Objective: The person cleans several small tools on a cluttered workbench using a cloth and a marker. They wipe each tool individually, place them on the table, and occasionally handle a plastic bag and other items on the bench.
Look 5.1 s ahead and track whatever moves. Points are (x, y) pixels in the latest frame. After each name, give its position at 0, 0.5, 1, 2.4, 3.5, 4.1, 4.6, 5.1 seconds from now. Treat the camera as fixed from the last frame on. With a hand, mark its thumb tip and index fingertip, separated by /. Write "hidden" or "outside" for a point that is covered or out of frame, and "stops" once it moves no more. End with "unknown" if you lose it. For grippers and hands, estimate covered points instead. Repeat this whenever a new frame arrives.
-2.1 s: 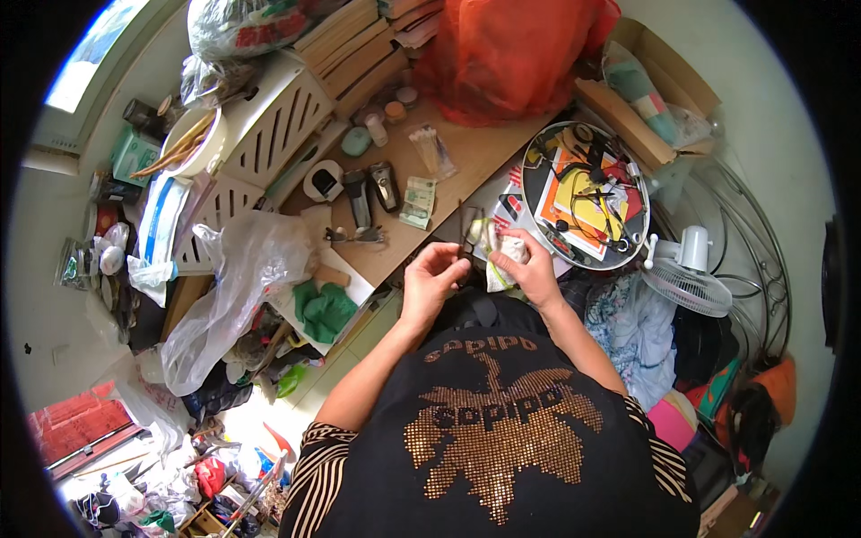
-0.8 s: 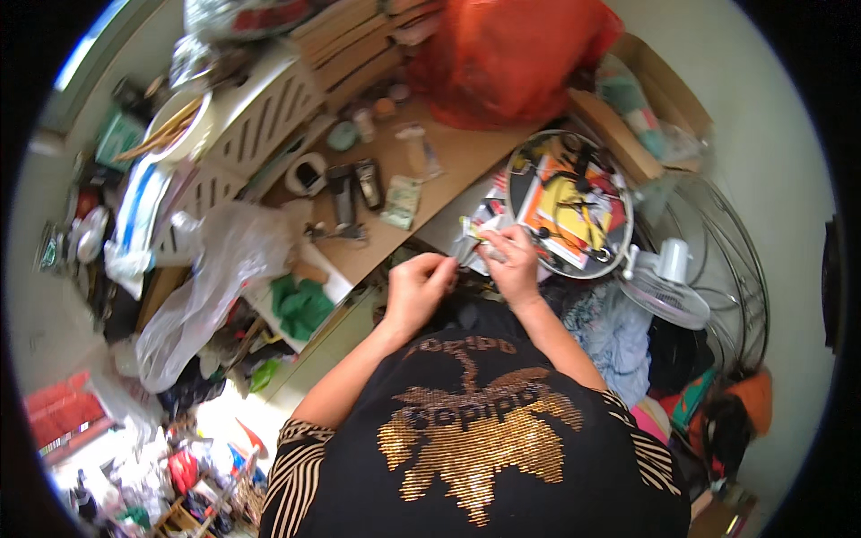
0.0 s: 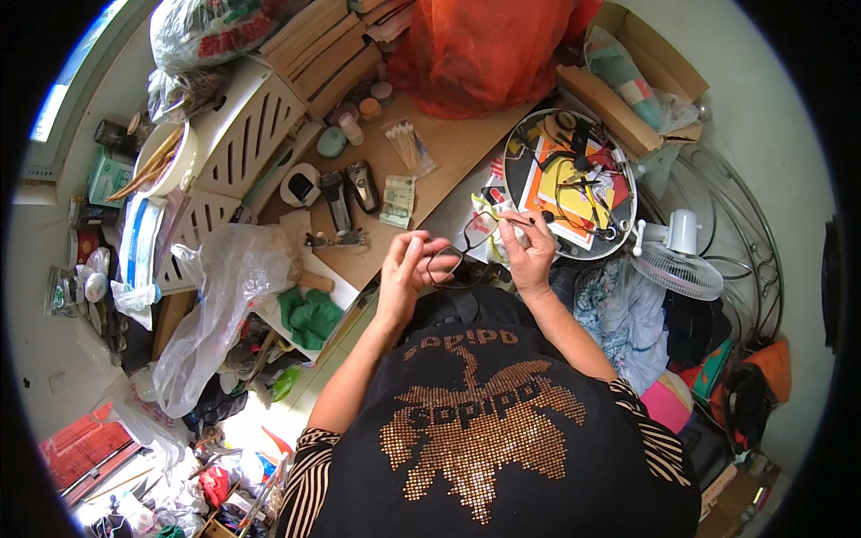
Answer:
dark-framed eyeglasses: (463, 249) (424, 242) (431, 247) (408, 245) (420, 248) (426, 237) (341, 253) (316, 233)
white and yellow-green cloth: (500, 231) (497, 238) (449, 240) (449, 267) (446, 270) (446, 287) (463, 271) (467, 271)
left hand: (417, 239)/(434, 238) (405, 236)/(450, 237) (414, 241)/(445, 254) (386, 235)/(419, 221) (403, 237)/(435, 230) (408, 230)/(442, 230) (360, 259)/(357, 256) (333, 236)/(319, 230)
right hand: (502, 225)/(504, 215) (491, 234)/(499, 219) (457, 246)/(453, 234) (457, 271)/(453, 258) (426, 274)/(454, 252) (440, 292)/(423, 240) (459, 266)/(455, 234) (465, 267)/(459, 241)

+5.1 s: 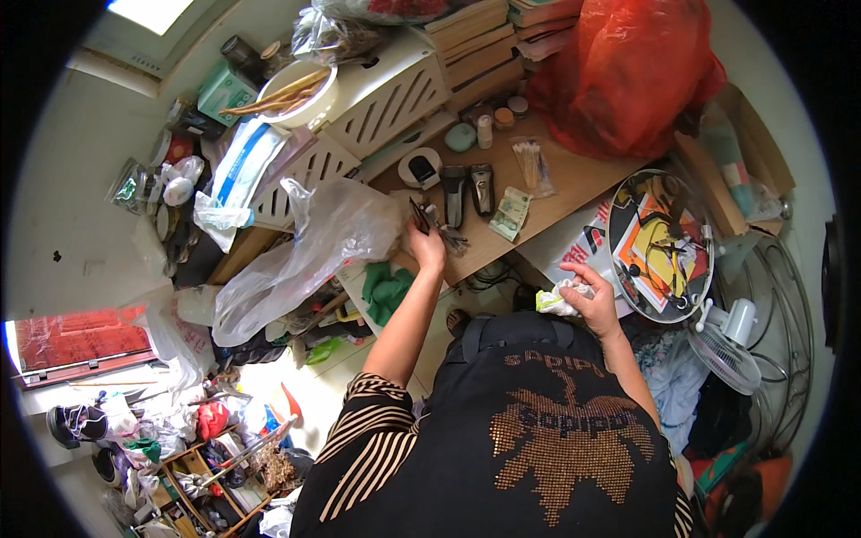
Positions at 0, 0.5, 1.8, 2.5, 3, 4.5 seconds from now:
white and yellow-green cloth: (561, 297) (570, 297) (571, 290) (558, 289) (537, 291) (404, 321)
translucent white plastic bag: (313, 249) (313, 249) (315, 228) (324, 245) (322, 280) (318, 260)
left hand: (433, 226)/(420, 216) (428, 223)/(407, 211) (342, 220)/(340, 219) (324, 259)/(316, 250) (372, 303)/(380, 290) (253, 254)/(254, 223)
right hand: (561, 292)/(562, 267) (571, 289)/(572, 270) (583, 273)/(575, 267) (572, 262)/(561, 259) (545, 264)/(534, 261) (396, 324)/(391, 287)

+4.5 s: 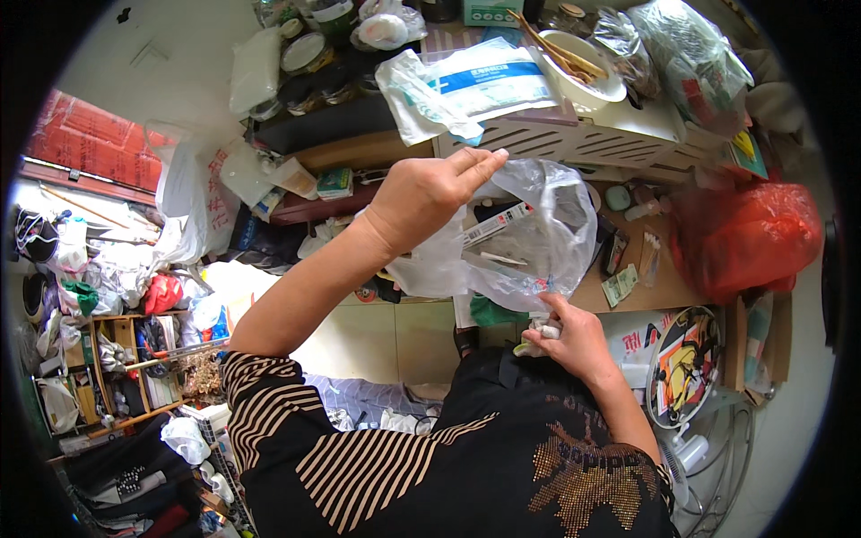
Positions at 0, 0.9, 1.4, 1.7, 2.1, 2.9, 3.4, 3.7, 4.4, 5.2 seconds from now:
white and yellow-green cloth: (541, 336) (547, 346) (625, 348) (651, 344) (646, 333) (640, 328) (633, 324) stops
black and grey marker pen: hidden hidden hidden (663, 391) (663, 391) (650, 383) (662, 389) (678, 391) (684, 388) (702, 383)
left hand: (460, 177)/(505, 153) (474, 221)/(480, 178) (618, 371)/(631, 325) (643, 364)/(653, 320) (643, 346)/(650, 328) (636, 342)/(644, 319) (629, 339)/(635, 317) (632, 339)/(641, 318) (632, 339)/(639, 316) (628, 337)/(633, 318)
right hand: (532, 335)/(544, 298) (534, 351)/(559, 295) (632, 349)/(633, 336) (642, 361)/(655, 338) (641, 377)/(642, 367) (637, 388)/(644, 388) (649, 390)/(654, 387) (673, 391)/(668, 385) (678, 391)/(675, 377) (690, 399)/(686, 377)

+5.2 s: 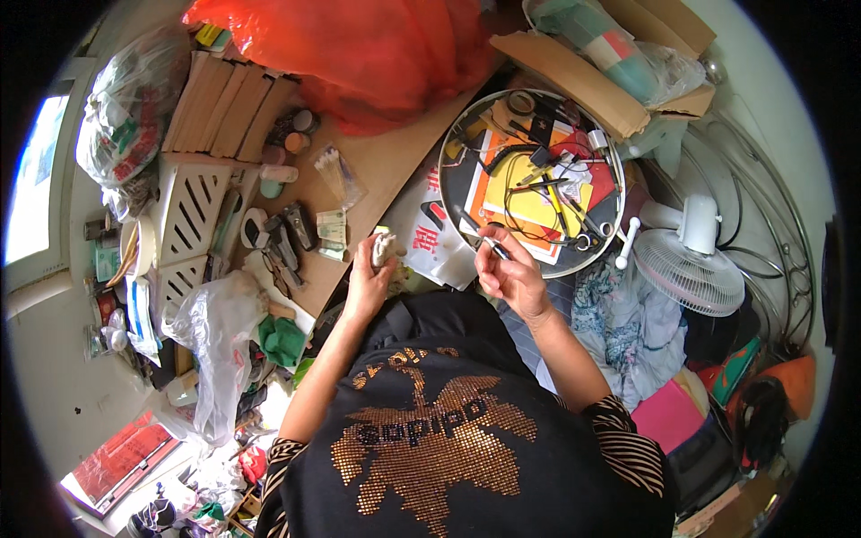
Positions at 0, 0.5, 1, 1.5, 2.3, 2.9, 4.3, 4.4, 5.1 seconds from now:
black and grey marker pen: (484, 234) (464, 263) (446, 256) (473, 255) (588, 222) (600, 188) (618, 214) (619, 210) (591, 162)
right hand: (505, 260)/(482, 233) (545, 243)/(484, 272) (509, 286)/(450, 247) (494, 247)/(466, 244) (583, 207)/(580, 199) (582, 175)/(582, 177) (605, 206)/(601, 209) (603, 203)/(599, 206) (573, 179)/(594, 166)

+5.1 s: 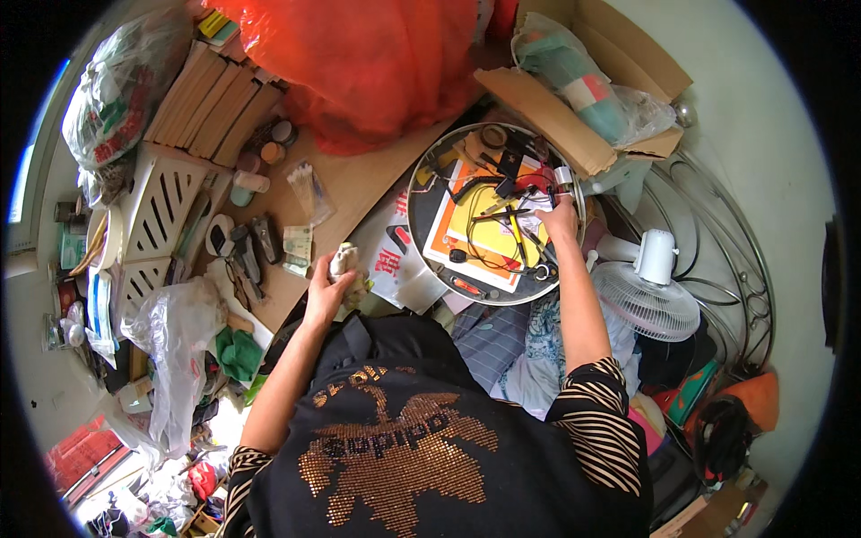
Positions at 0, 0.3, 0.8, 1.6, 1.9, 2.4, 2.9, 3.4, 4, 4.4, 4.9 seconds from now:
white and yellow-green cloth: (344, 262) (347, 261) (347, 262) (348, 214) (358, 169) stops
black and grey marker pen: (554, 196) (554, 192) (580, 196) (540, 241) (516, 254) (477, 328) (327, 371) (298, 402) (315, 401) (322, 358) (406, 317)
crumpled white paper: (537, 200) (539, 198) (557, 211) (508, 236) (467, 268) (311, 346) (235, 379) (205, 403) (209, 393) (221, 372) (236, 366)
left hand: (353, 272)/(341, 252) (355, 270)/(344, 253) (354, 269)/(345, 253) (361, 221)/(340, 205) (399, 239)/(399, 222) (331, 325)/(342, 317) (295, 345)/(308, 337) (286, 360)/(301, 364) (287, 351)/(301, 355) (279, 339)/(296, 339) (283, 338)/(296, 338)
right hand: (535, 212)/(557, 200) (533, 209)/(549, 195) (557, 207)/(567, 207) (509, 241)/(516, 231) (469, 264)/(482, 241) (503, 301)/(447, 281) (348, 349)/(322, 362) (272, 385)/(290, 387) (292, 373)/(302, 380) (327, 373)/(324, 327) (404, 293)/(389, 306)

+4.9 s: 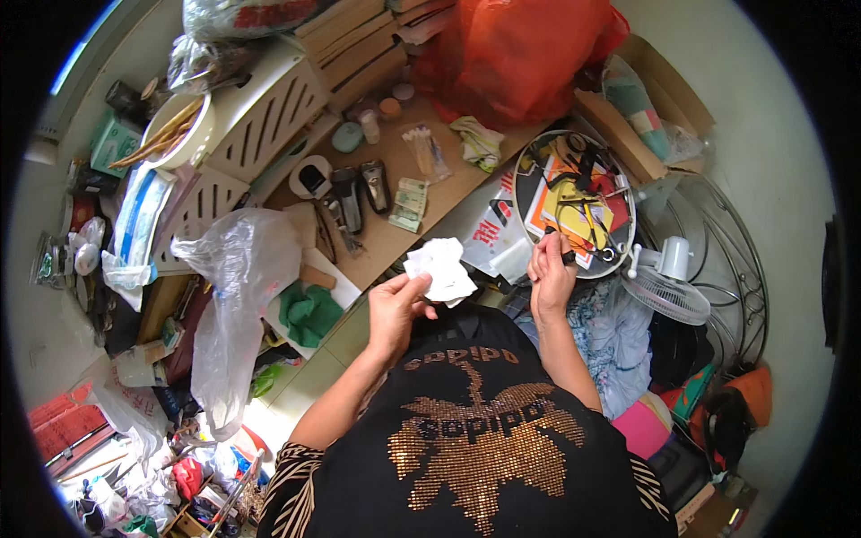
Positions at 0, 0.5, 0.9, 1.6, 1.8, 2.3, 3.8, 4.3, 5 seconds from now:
black and grey marker pen: (560, 256) (543, 262) (540, 251) (584, 275) (619, 263) hidden (568, 235) (563, 229) hidden
crumpled white paper: (439, 270) (443, 264) (445, 260) (422, 249) (423, 243) (429, 239) (509, 228) (506, 229) (493, 227)
silver and black pen: hidden hidden hidden (606, 233) (606, 233) (604, 236) (570, 236) (569, 234) (570, 214)
left hand: (426, 274)/(435, 277) (429, 268)/(433, 272) (433, 263)/(437, 264) (410, 256)/(414, 257) (411, 251)/(415, 253) (418, 246)/(422, 247) (503, 231)/(505, 237) (500, 232)/(502, 238) (479, 234)/(482, 241)
right hand: (562, 234)/(542, 248) (577, 226)/(565, 239) (583, 214)/(560, 217) (574, 265)/(574, 266) (610, 256)/(612, 257) (604, 240)/(608, 238) (551, 223)/(550, 233) (550, 220)/(550, 229) (558, 217)/(549, 209)

